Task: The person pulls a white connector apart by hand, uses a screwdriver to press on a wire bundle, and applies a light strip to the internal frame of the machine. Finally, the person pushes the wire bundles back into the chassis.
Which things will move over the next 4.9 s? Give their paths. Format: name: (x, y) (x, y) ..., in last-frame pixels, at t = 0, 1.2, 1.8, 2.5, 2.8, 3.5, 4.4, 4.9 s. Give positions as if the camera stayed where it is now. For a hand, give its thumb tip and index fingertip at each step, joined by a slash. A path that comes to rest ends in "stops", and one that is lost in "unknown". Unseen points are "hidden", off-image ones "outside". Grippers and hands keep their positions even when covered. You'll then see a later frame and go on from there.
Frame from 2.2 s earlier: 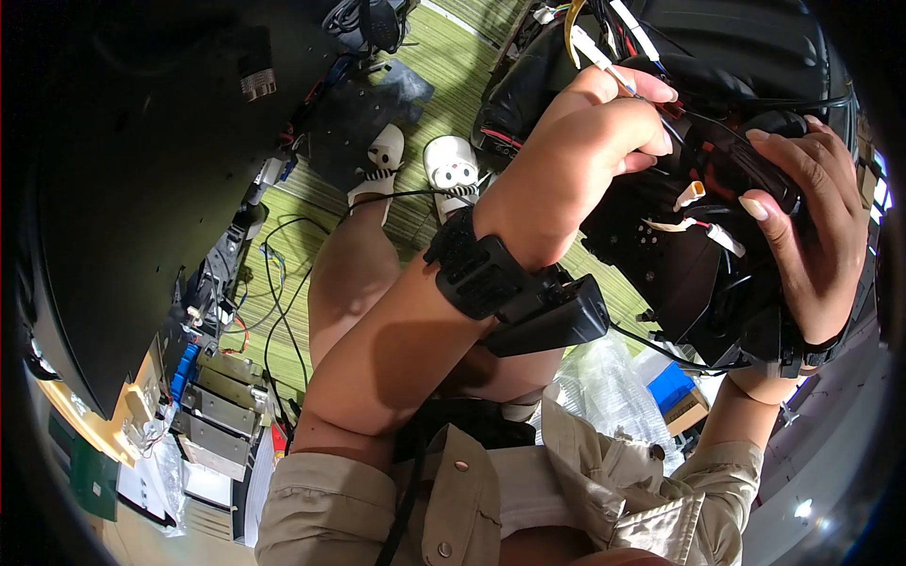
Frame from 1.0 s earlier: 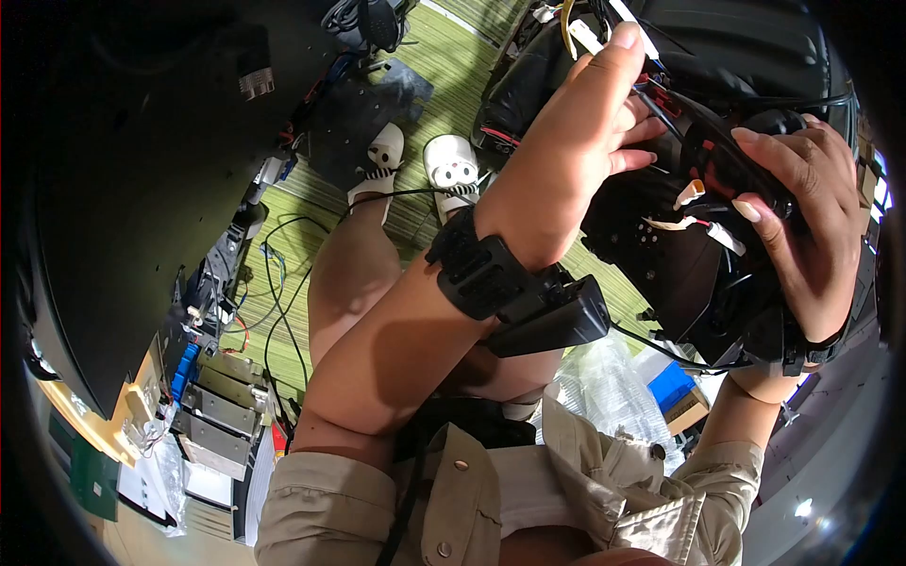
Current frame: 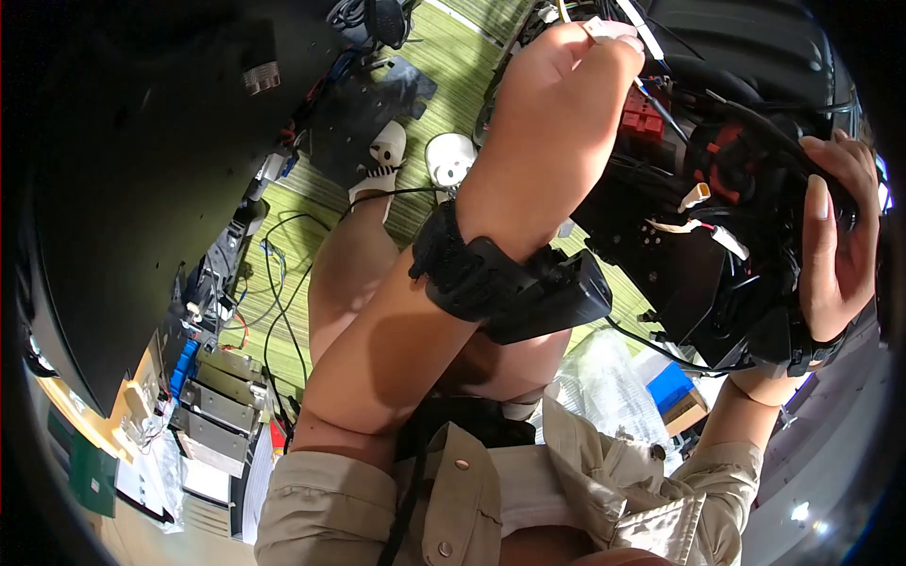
black-handled screwdriver: (786, 146) (823, 180) (816, 206) (817, 192) (834, 189) (808, 169) (805, 187) (801, 200)
yellow light strip: (563, 10) outside (762, 6) outside hidden hidden outside outside
white connector with orange tip: (609, 30) (666, 113) (684, 140) (671, 109) hidden hidden hidden (566, 142)
left hand: (630, 50)/(621, 96) (685, 131)/(658, 108) (689, 144)/(689, 115) (678, 127)/(681, 98) (651, 81)/(638, 41) (591, 43)/(572, 6) outside outside

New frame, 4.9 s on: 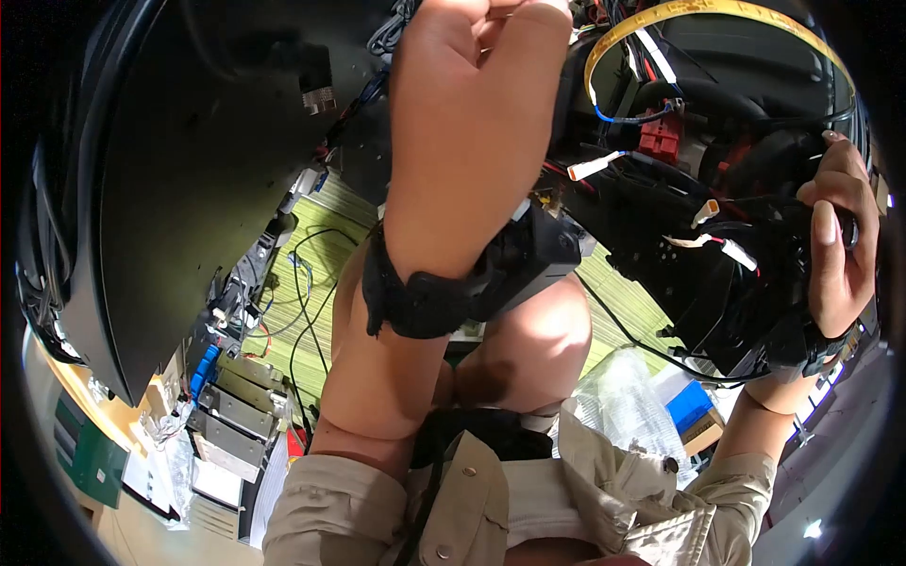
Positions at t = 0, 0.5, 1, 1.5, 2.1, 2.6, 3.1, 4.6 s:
black-handled screwdriver: (800, 212) (786, 221) (794, 197) (799, 206) (795, 204) (830, 200) (838, 259) (824, 115)
yellow light strip: (722, 6) (722, 6) (722, 6) (722, 6) (722, 6) (758, 19) (804, 156) (790, 126)
left hand: (544, 16)/outside (536, 7)/outside (723, 40)/(716, 74) (843, 441)/(852, 377) outside (639, 65)/(612, 6) (685, 188)/(686, 176) (667, 42)/(671, 25)
right hand: (812, 211)/(806, 184) (806, 195)/(807, 185) (816, 190)/(811, 178) (815, 194)/(819, 181) (814, 201)/(815, 183) (845, 197)/(841, 176) unknown

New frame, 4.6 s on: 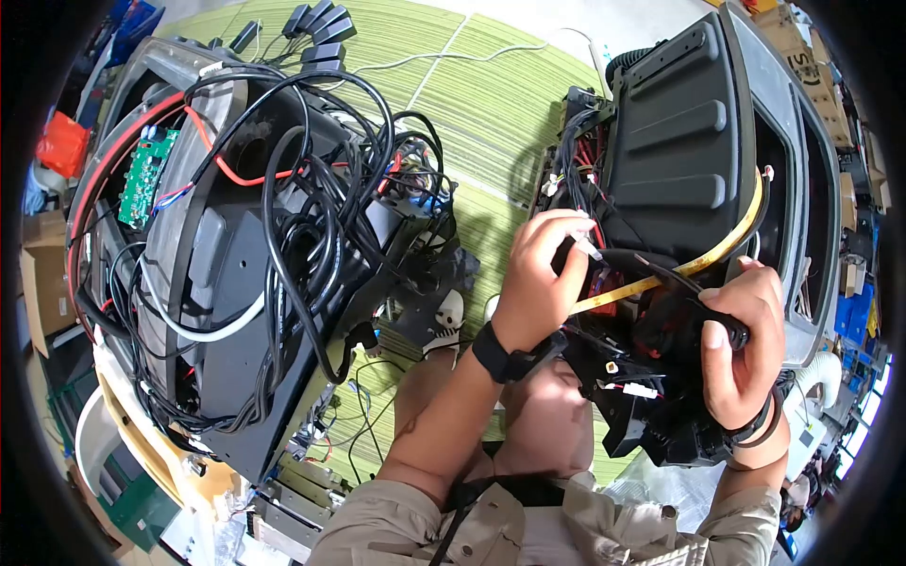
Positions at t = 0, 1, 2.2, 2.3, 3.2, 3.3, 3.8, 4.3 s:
black-handled screwdriver: (682, 287) (724, 311) (708, 342) (706, 344) (709, 346) (711, 347) (706, 355) (709, 356)
yellow light strip: (697, 265) (696, 218) (685, 248) (682, 247) (672, 251) stops
left hand: (580, 242)/(584, 222) (612, 264)/(620, 242) (600, 294)/(623, 275) (600, 294)/(622, 277) (600, 302)/(625, 287) stops
right hand: (705, 327)/(714, 302) (756, 407)/(771, 324) (770, 420)/(752, 338) (769, 428)/(752, 339) (744, 467)/(749, 350) (750, 467)/(751, 349) (740, 477)/(745, 356) (743, 473)/(745, 364)

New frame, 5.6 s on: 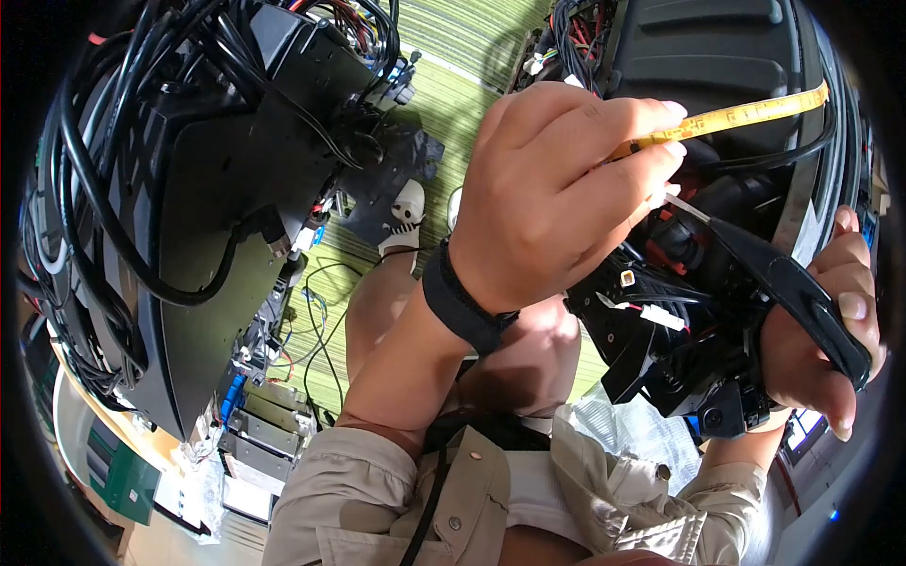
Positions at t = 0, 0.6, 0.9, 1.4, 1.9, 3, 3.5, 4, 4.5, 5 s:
black-handled screwdriver: (784, 280) (782, 286) (795, 280) (783, 284) (779, 291) (775, 288) (791, 286) (834, 260) (833, 220) (814, 158)
yellow light strip: (740, 115) (740, 119) (750, 126) (750, 134) (750, 136) (743, 127) (755, 125) (762, 182) (737, 171) (696, 152)
left hand: (641, 177)/(659, 161) (646, 186)/(661, 166) (633, 181)/(661, 147) (644, 189)/(667, 155) (645, 188)/(668, 160) (638, 185)/(659, 147) (651, 191)/(663, 145) (657, 274)/(667, 219) (618, 210)/(623, 187) (597, 195)/(574, 127)
right hand: (806, 471)/(812, 306) (804, 466)/(819, 296) (814, 464)/(825, 324) (810, 467)/(843, 318) (803, 470)/(839, 303) (796, 469)/(828, 304) (818, 456)/(840, 290) unknown

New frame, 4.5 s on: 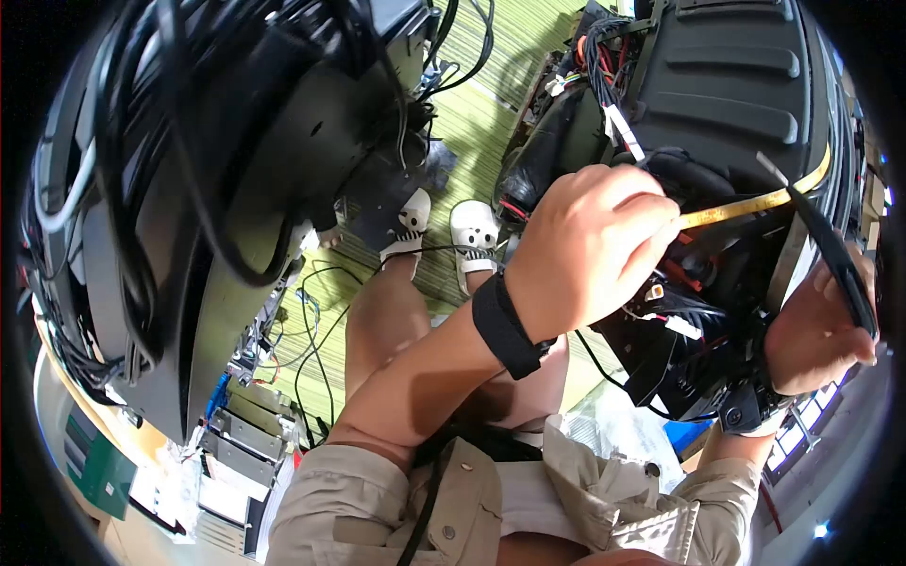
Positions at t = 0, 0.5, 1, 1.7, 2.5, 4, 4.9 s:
black-handled screwdriver: (828, 245) (818, 196) (694, 9) (659, 97) outside hidden hidden
yellow light strip: (757, 204) (729, 186) (707, 196) (682, 201) (716, 243) hidden (709, 252)
left hand: (658, 230)/(664, 210) (645, 215)/(632, 153) (665, 222)/(642, 136) (620, 165)/(607, 104) (639, 227)/(619, 215) unknown
right hand: (863, 390)/(862, 268) (865, 293)/(863, 223) (694, 19)/outside (658, 117)/(646, 100) outside (620, 34)/(636, 27) (600, 40)/(621, 35)

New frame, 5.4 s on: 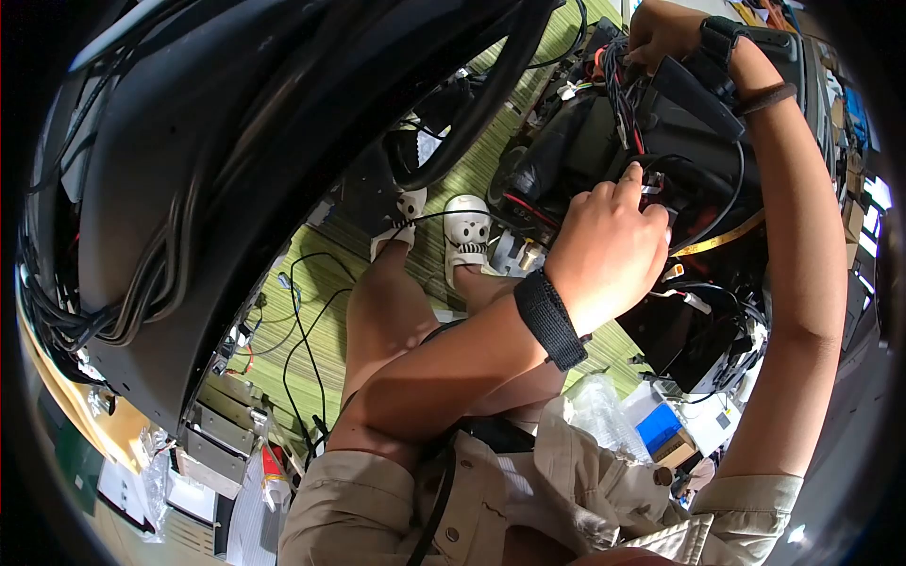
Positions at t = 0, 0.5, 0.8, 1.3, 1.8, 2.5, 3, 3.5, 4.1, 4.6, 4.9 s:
yellow light strip: (721, 239) (720, 238) (719, 239) (720, 239) (720, 238) (720, 239) (719, 238) (720, 238) (718, 235) (718, 227) (720, 214)
black and red wire bundle: (621, 83) (621, 83) (621, 84) (621, 84) (619, 86) (623, 99) (627, 107) (626, 109) (616, 104) (616, 92) (616, 92)
left hand: (660, 233)/(646, 214) (660, 234)/(647, 215) (660, 234)/(647, 215) (660, 235)/(646, 216) (658, 234)/(642, 218) (659, 235)/(644, 219) (658, 234)/(643, 221) (662, 237)/(633, 231) (661, 237)/(633, 224) (660, 236)/(637, 222) (651, 219)/(647, 189)
right hand: (636, 63)/(644, 59) (642, 61)/(649, 51) (646, 64)/(652, 55) (645, 59)/(660, 56) (637, 40)/(639, 35) (651, 45)/(650, 40) (654, 46)/(658, 36) (662, 54)/(641, 38) (614, 71)/(644, 70) (637, 25)/(647, 33) outside

